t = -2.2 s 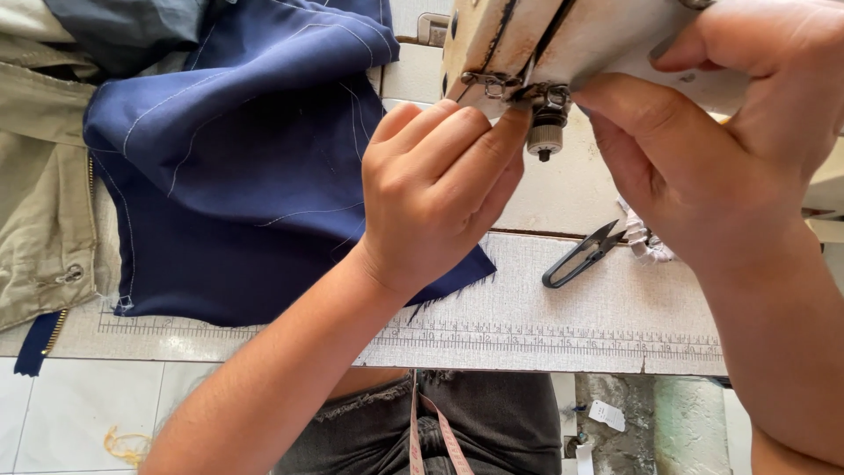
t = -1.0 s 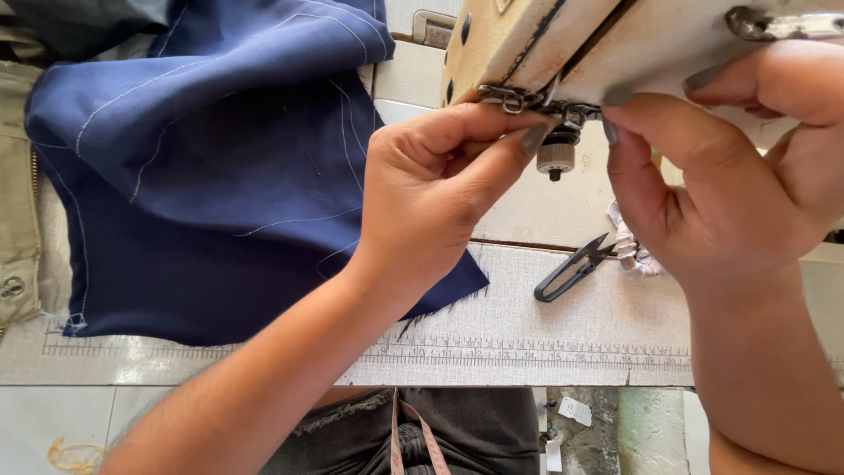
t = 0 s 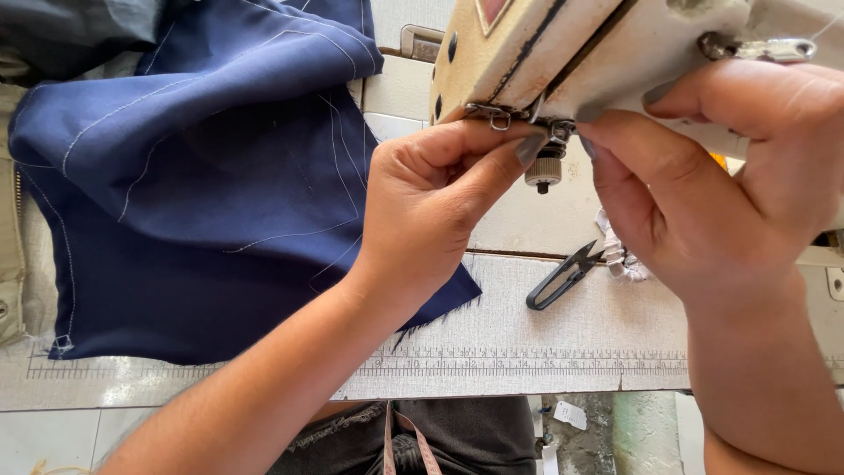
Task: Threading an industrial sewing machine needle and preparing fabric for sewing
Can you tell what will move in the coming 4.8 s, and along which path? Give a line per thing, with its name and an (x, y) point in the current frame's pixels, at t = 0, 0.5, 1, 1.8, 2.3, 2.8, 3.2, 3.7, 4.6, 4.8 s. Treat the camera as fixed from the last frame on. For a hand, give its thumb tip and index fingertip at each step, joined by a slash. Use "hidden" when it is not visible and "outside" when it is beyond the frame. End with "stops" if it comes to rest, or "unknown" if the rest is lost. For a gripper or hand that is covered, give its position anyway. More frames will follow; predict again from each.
thin white sewing thread: hidden (559, 151) (554, 185) (557, 144) (556, 134) (561, 133) (561, 131) (562, 133) (532, 226) (523, 254)
left hand: (531, 147)/(540, 132) (521, 168)/(529, 165) (528, 209)/(542, 186) (525, 163)/(550, 152) (495, 149)/(532, 139) (519, 148)/(550, 146) (528, 146)/(551, 134) (528, 144)/(547, 142) (571, 220)/(588, 217) (525, 248)/(529, 258)
right hand: (601, 116)/(592, 106) (604, 163)/(595, 146) (585, 172)/(578, 177) (648, 164)/(589, 144) (612, 136)/(601, 132) (591, 134)/(588, 126) (600, 127)/(592, 125) (603, 124)/(594, 129) (631, 309)/(630, 332) (565, 359)/(581, 335)

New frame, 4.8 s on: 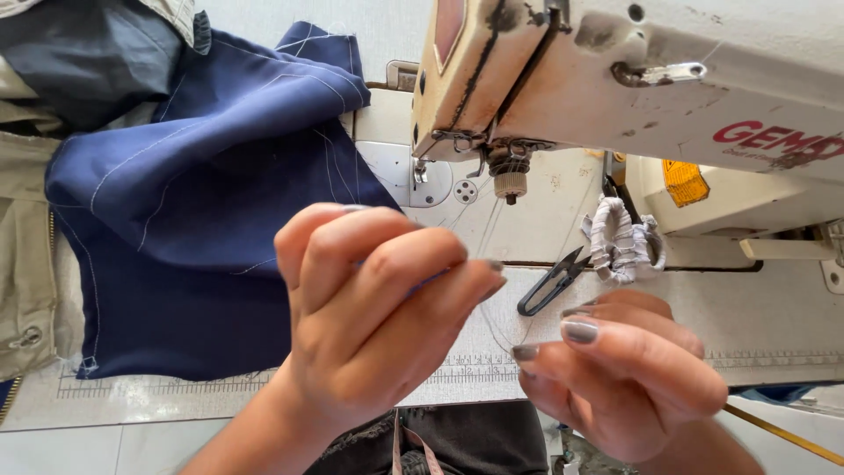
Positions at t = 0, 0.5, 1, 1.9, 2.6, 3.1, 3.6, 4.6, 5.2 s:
thin white sewing thread: (488, 270) (473, 242) (435, 250) (354, 240) (401, 224) (436, 212) (505, 181) (530, 173) (485, 186)
left hand: (478, 265)/(486, 274) (454, 300)/(457, 302) (396, 330)/(392, 317) unknown
right hand: (539, 365)/(551, 342) (542, 314)/(528, 277) (592, 219)/(593, 200) (729, 229)/(663, 209) (684, 211)/(719, 195) (562, 187)/(556, 178) (522, 168)/(524, 161) (547, 199)/(546, 189) (536, 198)/(530, 184)

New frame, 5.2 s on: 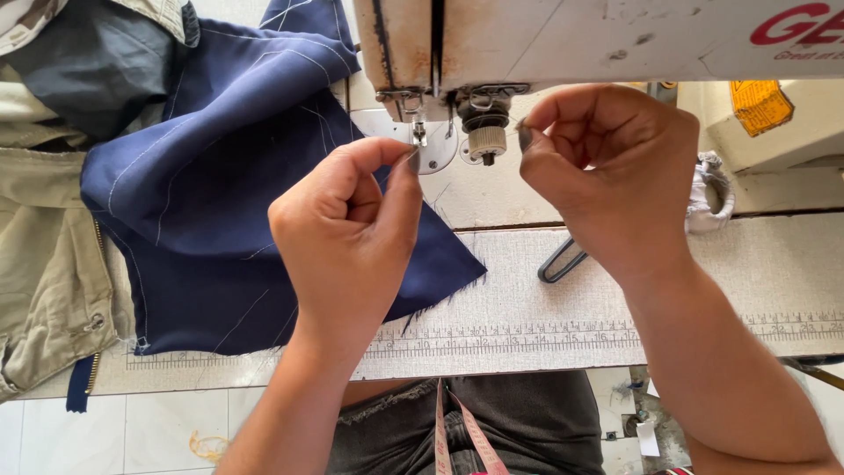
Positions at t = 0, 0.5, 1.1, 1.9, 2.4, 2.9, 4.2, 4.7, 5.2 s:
thin white sewing thread: (464, 142) (490, 148) (465, 122) (443, 134) (322, 176) (292, 223) (400, 300) (399, 433) (389, 336)
left hand: (409, 161)/(412, 163) (455, 162)/(451, 166) (418, 136)/(421, 157) (373, 177)/(372, 171) unknown
right hand: (537, 149)/(525, 132) (525, 154)/(513, 136) (525, 138)/(511, 117) (516, 126)/(514, 110) (524, 121)/(517, 106) (547, 121)/(534, 156) (706, 172)/(717, 124) (466, 396)/(442, 399) (562, 361)/(587, 243)

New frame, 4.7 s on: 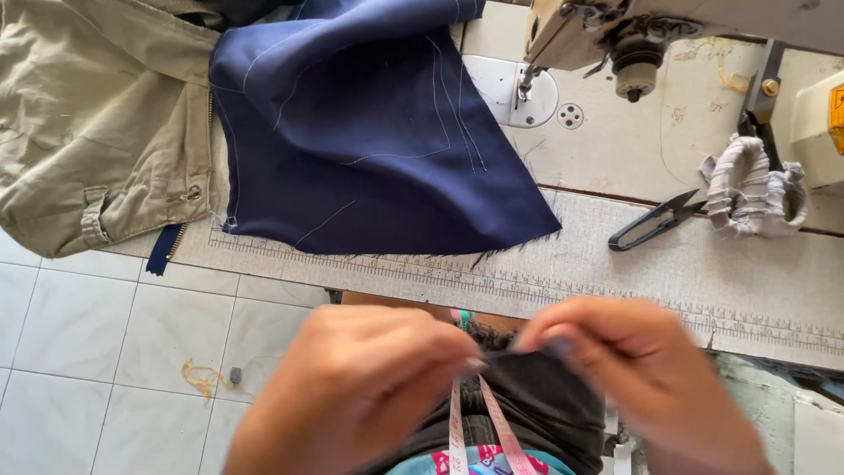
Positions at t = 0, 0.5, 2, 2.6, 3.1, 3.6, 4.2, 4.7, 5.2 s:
thin white sewing thread: (498, 354) (501, 267) (604, 210) (606, 189) (645, 168) (670, 84) (641, 9) (633, 9) (626, 11)
left hand: (459, 352)/(456, 351) (476, 266)/(478, 279) (600, 213)/(591, 165) (581, 197)/(578, 196) (626, 165)/(627, 182) (645, 76)/(632, 91) (585, 9)/(599, 0) (575, 13)/(596, 2) (572, 15)/(593, 3)
right hand: (560, 337)/(523, 342) (682, 310)/(712, 215) (650, 204)/(627, 208) (654, 189)/(627, 193) (626, 211)/(649, 149) (718, 75)/(706, 87) (697, 21)/(680, 37) (685, 15)/(675, 36) (676, 25)/(663, 39)

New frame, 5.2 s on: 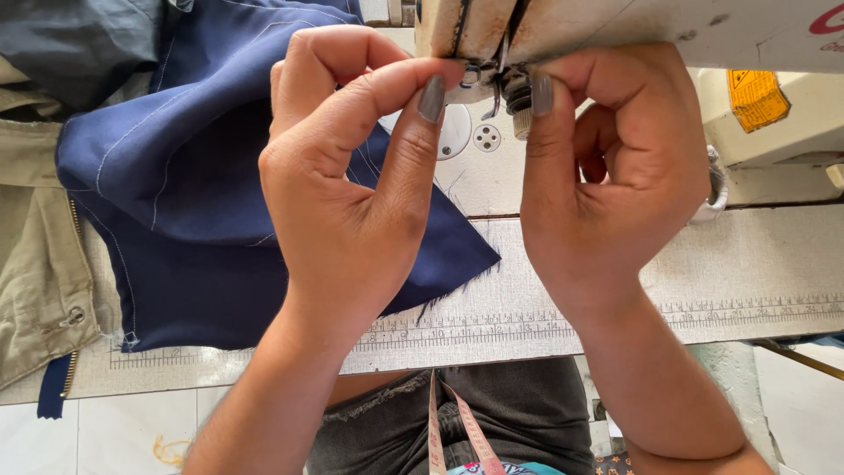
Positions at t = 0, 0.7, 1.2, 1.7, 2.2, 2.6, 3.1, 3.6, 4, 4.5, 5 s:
thin white sewing thread: (498, 69) (494, 67) (509, 69) (538, 88) (542, 87) (533, 86) (527, 96) (522, 117) (538, 100) (551, 105) (382, 157)
left hand: (435, 86)/(458, 67) (440, 84)/(458, 63) (445, 96)/(465, 69) (477, 145)/(461, 89) (471, 153)/(451, 96) (474, 152)/(452, 97) (513, 105)/(490, 84) (496, 131)/(442, 123) (522, 112)/(491, 70) (551, 105)/(499, 101) (225, 241)/(183, 210)
right hand: (559, 74)/(549, 88) (559, 67)/(545, 80) (573, 80)/(569, 83) (570, 106)/(562, 108) (566, 110)/(569, 103) (560, 106)/(561, 102) (552, 108)/(545, 100) (572, 119)/(554, 110) (567, 122)/(553, 108) (590, 140)/(568, 110) (626, 254)/(637, 203)

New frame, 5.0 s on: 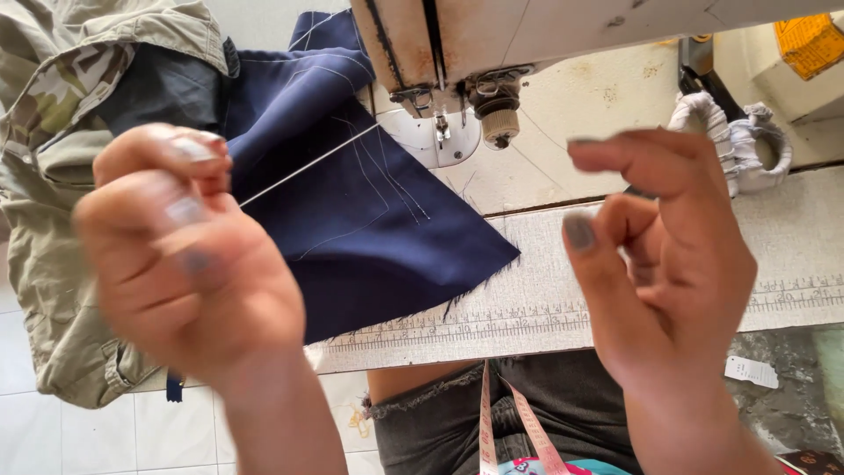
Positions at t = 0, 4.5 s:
right hand: (575, 219)/(582, 168) (556, 144)/(538, 171)

